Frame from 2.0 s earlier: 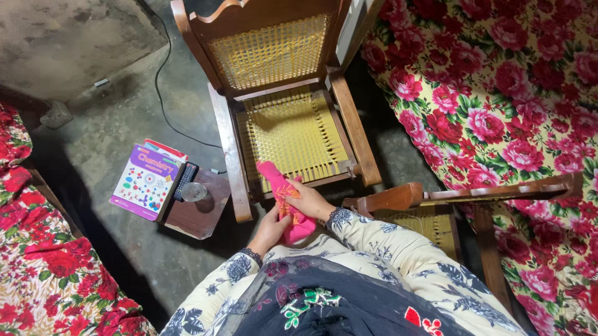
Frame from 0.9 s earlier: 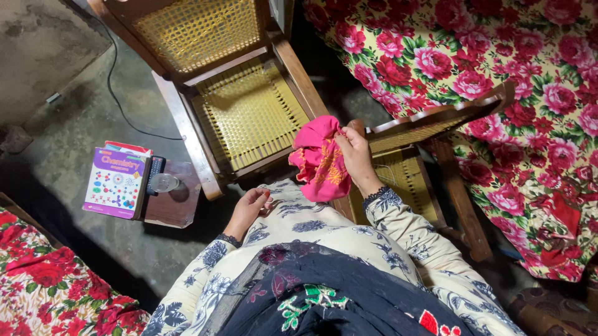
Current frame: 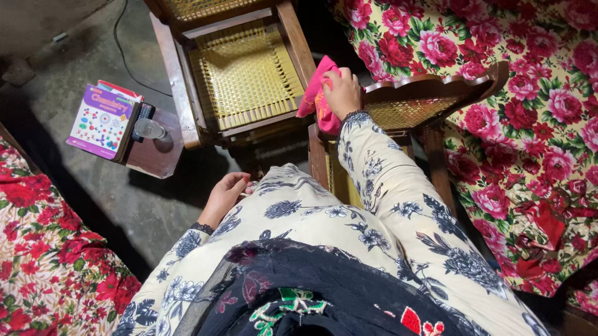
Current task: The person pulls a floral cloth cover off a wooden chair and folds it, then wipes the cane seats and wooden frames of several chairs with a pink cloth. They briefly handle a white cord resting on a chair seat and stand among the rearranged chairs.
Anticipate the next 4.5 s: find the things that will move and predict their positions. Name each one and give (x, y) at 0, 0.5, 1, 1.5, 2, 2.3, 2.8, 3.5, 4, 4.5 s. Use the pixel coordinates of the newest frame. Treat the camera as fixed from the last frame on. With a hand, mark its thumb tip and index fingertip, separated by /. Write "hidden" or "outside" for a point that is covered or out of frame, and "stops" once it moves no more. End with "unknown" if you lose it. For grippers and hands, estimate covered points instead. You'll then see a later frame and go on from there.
pink cloth: (320, 95) (322, 98) (372, 92) (393, 91) (406, 94) (406, 88) (428, 80) (454, 75) (375, 87) (337, 89)
left hand: (245, 180)/(250, 177) (247, 199)/(250, 195) (256, 193)/(258, 193) (287, 155)/(285, 149) (325, 125)/(335, 103) (318, 125)/(331, 99) (317, 120)/(331, 99) (318, 127)/(331, 98) (317, 128)/(328, 98) (316, 120)/(317, 87)
right hand: (324, 88)/(326, 77) (328, 115)/(326, 81) (387, 104)/(380, 87) (386, 96)/(384, 87) (407, 102)/(409, 83) (419, 100)/(419, 80) (456, 85)/(455, 74) (468, 90)/(479, 81) (364, 106)/(372, 89) (340, 107)/(337, 99)

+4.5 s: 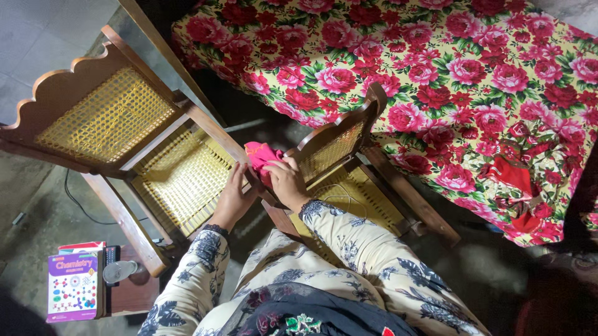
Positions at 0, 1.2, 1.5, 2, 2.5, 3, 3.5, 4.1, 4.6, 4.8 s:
pink cloth: (263, 159) (284, 223) (267, 203) (255, 188) (286, 215) (325, 291) (296, 258) (381, 204) (422, 206) (402, 169)
left hand: (259, 192)/(245, 165) (269, 280)/(266, 267) (259, 283)/(256, 273) (260, 284)/(257, 275) (262, 284)/(260, 273) (264, 287)/(266, 274) (265, 236)/(267, 227) (278, 164)/(271, 144) (275, 162)/(269, 150) (283, 162)/(276, 150)
right hand: (273, 171)/(267, 167) (296, 236)/(290, 220) (273, 211)/(271, 200) (257, 198)/(257, 188) (296, 242)/(298, 226) (312, 285)/(312, 279) (307, 246)/(306, 246) (385, 215)/(395, 209) (395, 203)/(419, 198) (380, 175)/(395, 161)

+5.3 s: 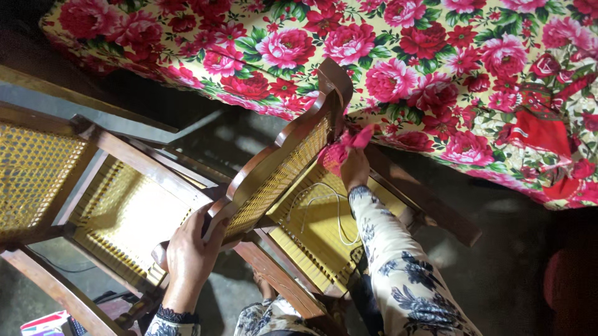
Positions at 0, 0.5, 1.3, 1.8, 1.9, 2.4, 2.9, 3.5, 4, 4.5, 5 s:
pink cloth: (343, 149) (264, 255) (284, 273) (288, 271) (289, 269) (270, 280) outside (270, 228) stops
white cord: (332, 205) (332, 205) (312, 205) (326, 266) (332, 277) (325, 226) outside outside outside outside outside
left hand: (225, 222)/(209, 204) (284, 298)/(278, 261) (286, 313)/(286, 284) (280, 287)/(273, 268) (273, 281)/(267, 263) (263, 283)/(252, 261) outside outside outside outside outside
right hand: (344, 159)/(347, 149) (277, 262)/(274, 267) (311, 207)/(320, 182) (323, 247)/(331, 236) (330, 242)/(335, 235) (336, 236)/(321, 217) outside outside outside outside outside

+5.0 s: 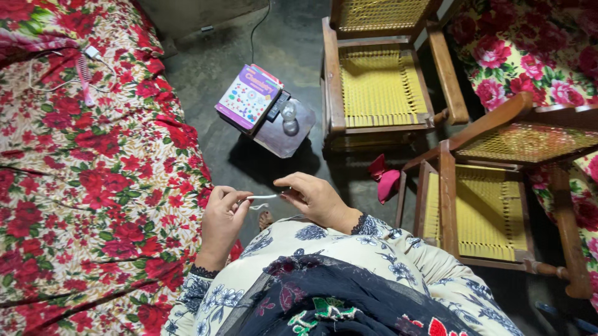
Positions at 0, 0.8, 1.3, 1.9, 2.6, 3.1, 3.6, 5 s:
white cord: (262, 199) (19, 48) (46, 30) outside outside hidden hidden hidden
left hand: (247, 201)/(248, 193) (84, 110)/(79, 110) (60, 78)/(57, 78) outside (176, 66)/(180, 66) (224, 111)/(228, 115) (285, 182)/(287, 181) (385, 254)/(388, 257)
right hand: (284, 199)/(278, 185) (223, 139)/(218, 131) (204, 90)/(201, 85) (182, 59)/(183, 53) (183, 77)/(188, 71) (226, 121)/(231, 115) (290, 194)/(296, 186) (388, 264)/(392, 263)

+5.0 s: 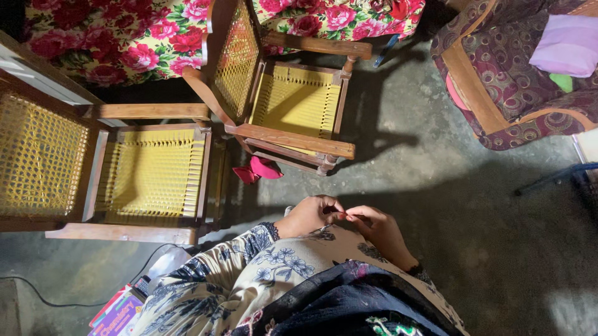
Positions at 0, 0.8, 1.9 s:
left hand: (339, 216)/(342, 213) (399, 132)/(396, 133) (455, 49)/(459, 49)
right hand: (349, 218)/(349, 211) (405, 130)/(402, 128) (459, 55)/(454, 51)

